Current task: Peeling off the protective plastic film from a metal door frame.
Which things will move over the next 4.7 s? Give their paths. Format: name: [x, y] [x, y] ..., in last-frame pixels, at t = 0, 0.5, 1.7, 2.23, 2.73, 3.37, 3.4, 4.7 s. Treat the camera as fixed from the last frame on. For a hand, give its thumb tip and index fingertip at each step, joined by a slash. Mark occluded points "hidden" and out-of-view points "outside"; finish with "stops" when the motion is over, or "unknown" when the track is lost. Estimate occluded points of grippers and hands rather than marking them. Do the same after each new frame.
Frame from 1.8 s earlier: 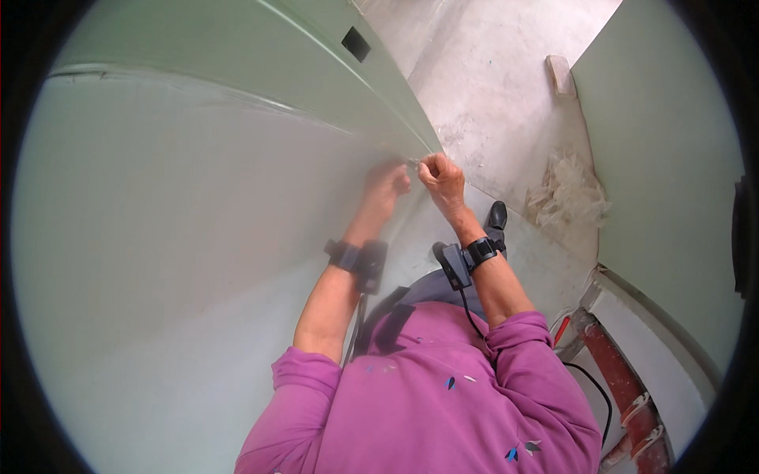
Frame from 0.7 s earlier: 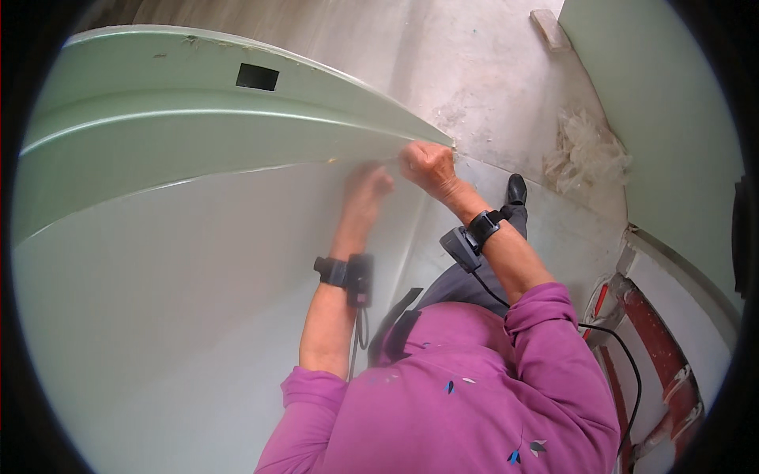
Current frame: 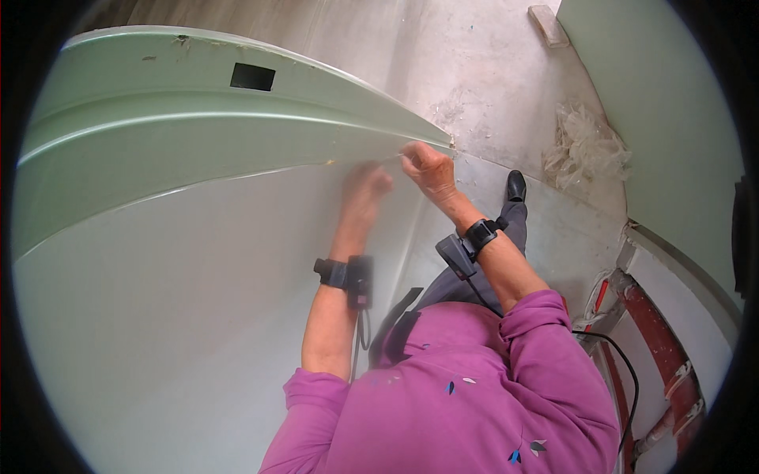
translucent protective plastic film: [368, 180] [368, 179] [371, 179] [377, 179] [383, 174] [373, 175] stops
left hand: [382, 170]/[379, 170] [383, 173]/[380, 172] [382, 172]/[380, 172] [391, 164]/[394, 164] [397, 164]/[397, 166] [394, 182]/[395, 180] [394, 183]/[396, 181] [380, 182]/[384, 185]
right hand: [406, 157]/[408, 152] [406, 154]/[409, 152] [399, 162]/[397, 168] [395, 165]/[397, 167] [408, 153]/[403, 162] [392, 166]/[389, 169] [392, 168]/[390, 170] [383, 160]/[385, 173]

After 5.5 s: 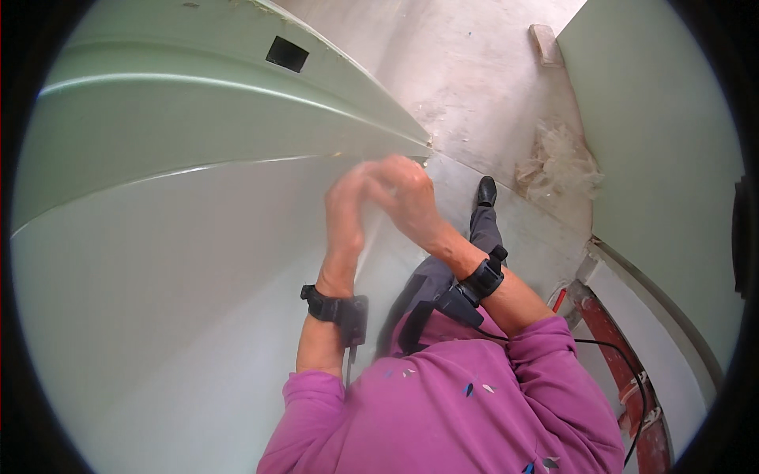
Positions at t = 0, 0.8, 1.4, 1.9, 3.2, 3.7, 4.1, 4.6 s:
translucent protective plastic film: [358, 175] [345, 172] [341, 184] [337, 173] [353, 184] [340, 168] [342, 176] [359, 161]
left hand: [356, 172]/[371, 171] [356, 179]/[362, 186] [332, 189]/[353, 184] [344, 198]/[356, 200] [352, 198]/[357, 197] [349, 209]/[354, 210] [347, 191]/[347, 192] [377, 147]/[371, 147]
right hand: [375, 183]/[376, 181] [359, 160]/[361, 167] [364, 187]/[366, 185] [359, 150]/[364, 149] [402, 183]/[411, 183] [372, 148]/[373, 149] [386, 182]/[387, 186] [438, 182]/[437, 192]

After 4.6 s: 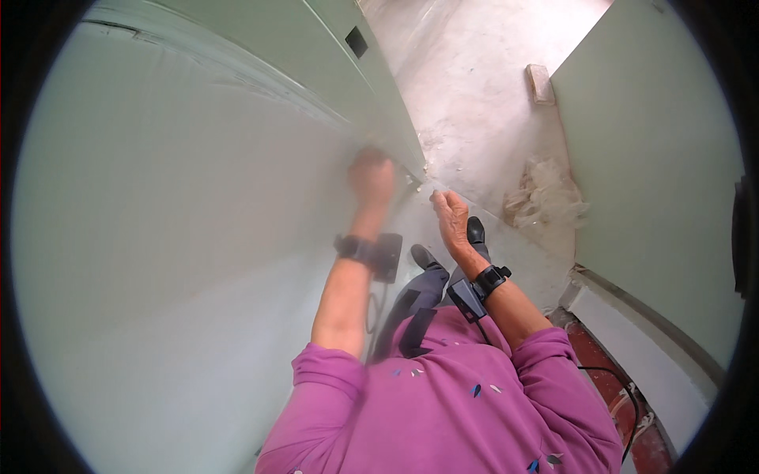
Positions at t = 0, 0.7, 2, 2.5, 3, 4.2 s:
translucent protective plastic film: [365, 168] [358, 169] [351, 164] [348, 168] [351, 158] [340, 165]
left hand: [384, 157]/[378, 157] [377, 168]/[375, 171] [367, 170]/[363, 164] [372, 163]/[367, 161] [367, 169]/[365, 168] [368, 167]/[358, 157]
right hand: [436, 196]/[434, 205] [400, 164]/[395, 168] [376, 188]/[379, 173] [377, 194]/[374, 167] [372, 182]/[370, 156] [369, 200]/[368, 177]

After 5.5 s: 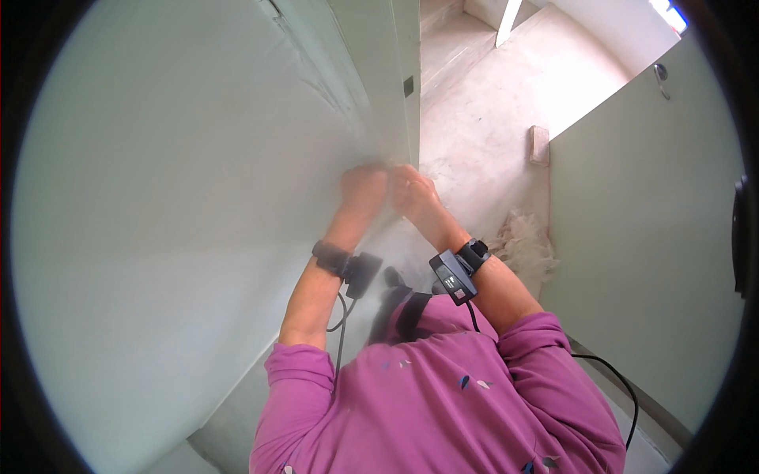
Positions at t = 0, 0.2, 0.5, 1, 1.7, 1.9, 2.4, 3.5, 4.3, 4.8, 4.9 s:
translucent protective plastic film: [368, 164] [370, 162] [376, 160] [377, 161] [374, 158] [379, 157] [377, 155] [382, 162] stops
left hand: [380, 175]/[378, 178] [381, 174]/[378, 178] [384, 172]/[380, 176] [395, 175]/[386, 181] [391, 182]/[385, 183] [400, 183]/[399, 184] [391, 180]/[384, 183] [396, 178]/[387, 184] stops
right hand: [401, 170]/[403, 173] [402, 165]/[411, 173] [414, 157]/[419, 165] [409, 173]/[408, 173] [397, 188]/[394, 173] [403, 182]/[398, 178] [400, 181]/[395, 173] [412, 168]/[407, 171] [411, 165]/[407, 169] [405, 165]/[406, 172] [403, 169]/[406, 172]

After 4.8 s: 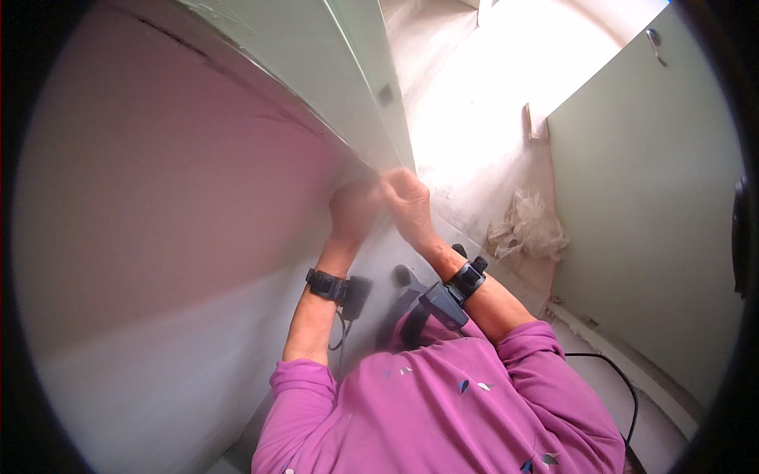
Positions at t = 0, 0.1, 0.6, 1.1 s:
translucent protective plastic film: [363, 173] [362, 174] [333, 186] [338, 197]
left hand: [380, 189]/[374, 195] [380, 189]/[373, 194] [363, 211]/[357, 199] [368, 191]/[360, 197]
right hand: [382, 180]/[384, 186] [381, 184]/[385, 186] [366, 195]/[370, 197] [356, 196]/[355, 188]

